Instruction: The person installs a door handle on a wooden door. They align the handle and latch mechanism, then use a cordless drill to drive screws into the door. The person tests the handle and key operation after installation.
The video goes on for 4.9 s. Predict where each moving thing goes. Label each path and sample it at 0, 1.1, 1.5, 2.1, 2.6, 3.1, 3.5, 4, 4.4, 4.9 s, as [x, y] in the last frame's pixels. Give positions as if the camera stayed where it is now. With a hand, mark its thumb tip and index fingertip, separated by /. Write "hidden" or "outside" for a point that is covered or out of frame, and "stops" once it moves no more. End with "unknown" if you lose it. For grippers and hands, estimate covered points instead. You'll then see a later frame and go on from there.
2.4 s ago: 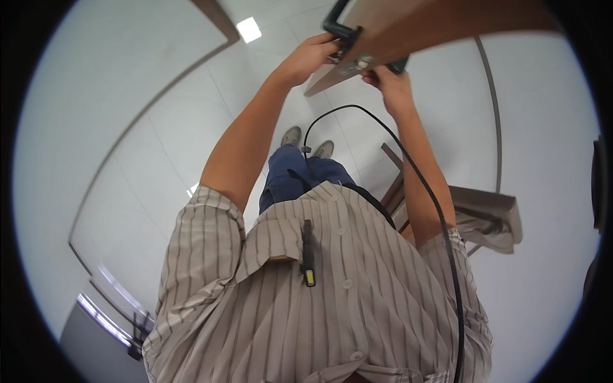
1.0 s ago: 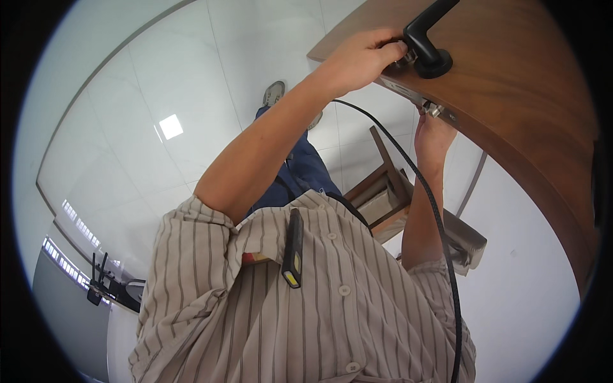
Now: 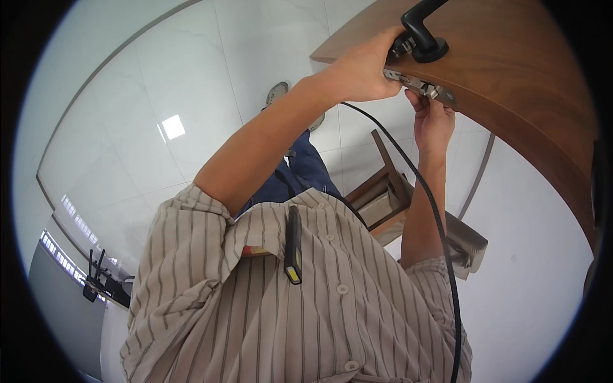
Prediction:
wooden door: [503, 72] [497, 50] [496, 44] [499, 49] [495, 57] [504, 67] [501, 68] [507, 64] [507, 67] [510, 78]
black keyhole cover plate: [402, 46] [389, 32] [389, 31] [390, 33] [394, 42] [404, 49] [407, 52] [411, 50] [405, 45] [416, 53]
left hand: [401, 84]/[404, 30] [398, 68]/[386, 21] [397, 67]/[385, 19] [396, 68]/[385, 22] [391, 72]/[398, 32] [392, 52]/[407, 34] [385, 86]/[410, 43] [409, 87]/[416, 37] [413, 89]/[397, 41] [401, 59]/[408, 38]
right hand: [430, 88]/[430, 77] [428, 72]/[420, 67] [424, 70]/[414, 74] [418, 73]/[417, 66] [418, 79]/[419, 69] [426, 89]/[428, 79] [427, 90]/[430, 77] [427, 89]/[433, 76] [425, 92]/[435, 79] [435, 101]/[447, 86]

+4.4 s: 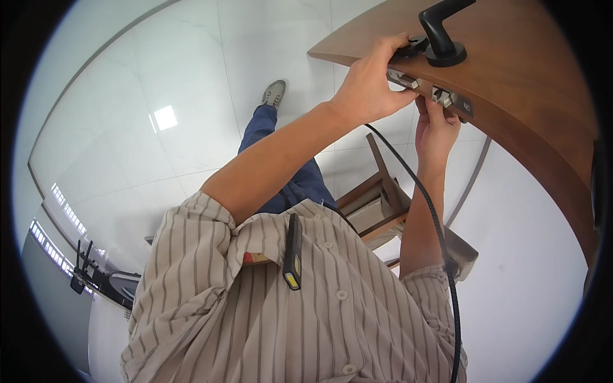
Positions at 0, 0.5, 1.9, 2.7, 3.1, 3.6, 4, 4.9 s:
wooden door: [512, 77] [514, 87] [474, 35] outside outside outside outside outside
black keyhole cover plate: [412, 47] [422, 56] hidden hidden hidden hidden hidden hidden
black thumb-turn cover plate: hidden hidden [412, 65] [395, 58] [404, 61] [408, 71] stops
left hand: [417, 92]/[403, 42] [406, 61]/[415, 40] [401, 67]/[395, 25] [397, 65]/[384, 35] [400, 71]/[396, 36] [408, 80]/[402, 43] [404, 81]/[401, 51] [405, 85]/[397, 53]
right hand: [428, 96]/[438, 83] [437, 106]/[450, 92] [410, 68]/[409, 59] [401, 73]/[402, 60] [403, 78]/[413, 62] [422, 84]/[410, 76] [433, 82]/[407, 72] [421, 91]/[410, 84]

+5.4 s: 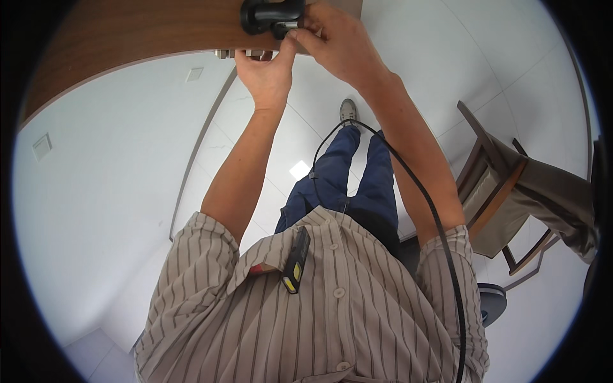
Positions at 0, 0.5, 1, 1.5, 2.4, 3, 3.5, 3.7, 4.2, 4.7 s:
wooden door: [158, 27] [161, 25] [158, 11] [152, 16] outside outside outside outside outside outside
black thumb-turn cover plate: [282, 31] [277, 33] [272, 22] [273, 29] [289, 2] outside outside outside [322, 16] [339, 36]
long black screw: hidden hidden hidden hidden hidden hidden hidden [428, 320] [472, 195] [358, 47]
left hand: [294, 36]/[258, 26] [289, 37]/[256, 28] [281, 36]/[248, 25] [288, 45]/[256, 30] [299, 20]/[276, 22] outside outside outside [329, 33]/[296, 17] [346, 49]/[316, 37]
right hand: [297, 32]/[302, 19] [288, 28]/[299, 36] [276, 39]/[286, 16] [271, 46]/[284, 24] [443, 236]/[443, 222] [409, 315]/[407, 312] [419, 307]/[416, 310] [429, 317]/[428, 317] [471, 211]/[475, 198] [363, 53]/[371, 43]

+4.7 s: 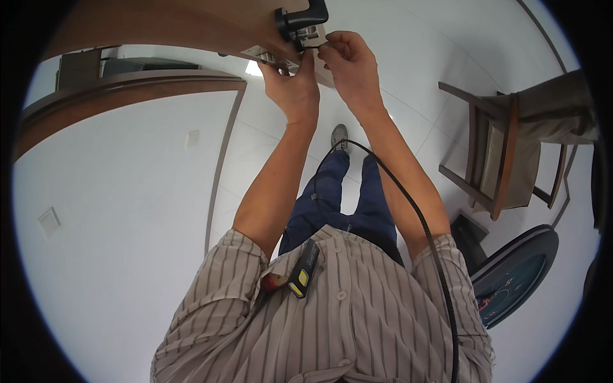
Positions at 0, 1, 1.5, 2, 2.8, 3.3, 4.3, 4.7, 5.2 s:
wooden door: [182, 24] [170, 45] [170, 50] [169, 49] [169, 50] [169, 52] [173, 54] stops
long black screw: [320, 44] [306, 45] [306, 47] [308, 46] [306, 47] [305, 48] hidden hidden hidden
right hand: [326, 46]/[329, 37] [316, 46]/[321, 44] [317, 46]/[319, 46] [319, 45]/[317, 42] [313, 46]/[307, 50] [311, 49]/[310, 50] stops

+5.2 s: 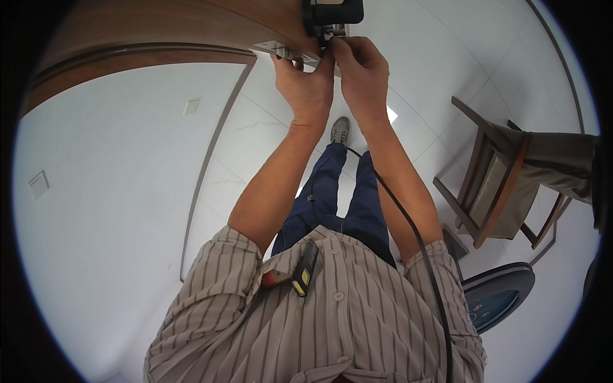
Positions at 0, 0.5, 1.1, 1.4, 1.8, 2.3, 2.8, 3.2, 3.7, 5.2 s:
wooden door: [184, 22] [184, 26] [184, 30] [184, 31] [179, 34] [179, 34] [182, 32] [180, 33] [182, 27] outside
black thumb-turn cover plate: [324, 37] [322, 39] [321, 42] [320, 43] [317, 44] [317, 43] [318, 43] [315, 45] [316, 45] [277, 7]
left hand: [331, 49]/[298, 38] [329, 50]/[298, 40] [329, 57]/[296, 44] [328, 58]/[295, 44] [325, 58]/[291, 45] [325, 57]/[291, 44] [326, 58]/[294, 46] [323, 58]/[294, 47] [323, 59]/[294, 48] [290, 20]/[269, 14]
right hand: [338, 43]/[334, 45] [335, 43]/[331, 46] [335, 50]/[331, 48] [334, 51]/[329, 50] [328, 51]/[326, 54] [333, 51]/[328, 49] [332, 48]/[326, 51] [328, 50]/[324, 53] [327, 50]/[324, 54] [453, 305]/[453, 304]

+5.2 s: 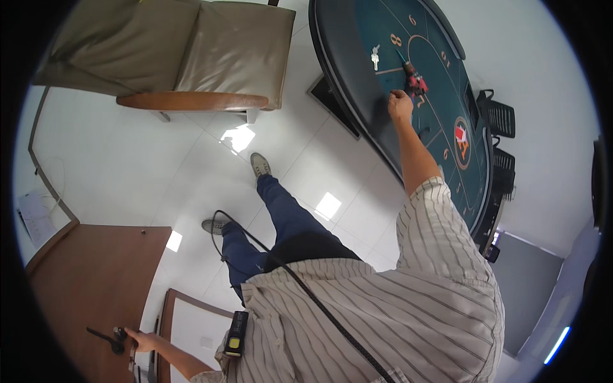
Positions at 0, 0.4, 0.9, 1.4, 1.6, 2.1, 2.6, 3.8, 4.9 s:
wooden door: [96, 282] [86, 306] [112, 362] [125, 366] [125, 366] [120, 364] [130, 371] [145, 373] [147, 373]
black thumb-turn cover plate: [121, 333] [123, 337] [122, 326] [128, 323] [128, 325] [128, 330] [133, 328] [133, 323] [134, 323]
long black screw: hidden hidden hidden [102, 268] [112, 309] [120, 324] hidden hidden hidden
left hand: [124, 328]/[126, 334] [130, 333]/[129, 334] [127, 323]/[130, 331] [131, 320]/[132, 328] [131, 322]/[131, 330] [132, 326]/[130, 334] [133, 324]/[132, 329] stops
right hand: [390, 93]/[392, 91] [392, 80]/[399, 82] [356, 37]/[351, 36] [101, 265]/[102, 262] [111, 305]/[113, 301] [119, 321]/[122, 321] [122, 322]/[125, 322] [121, 319]/[126, 317] [120, 319]/[125, 316]

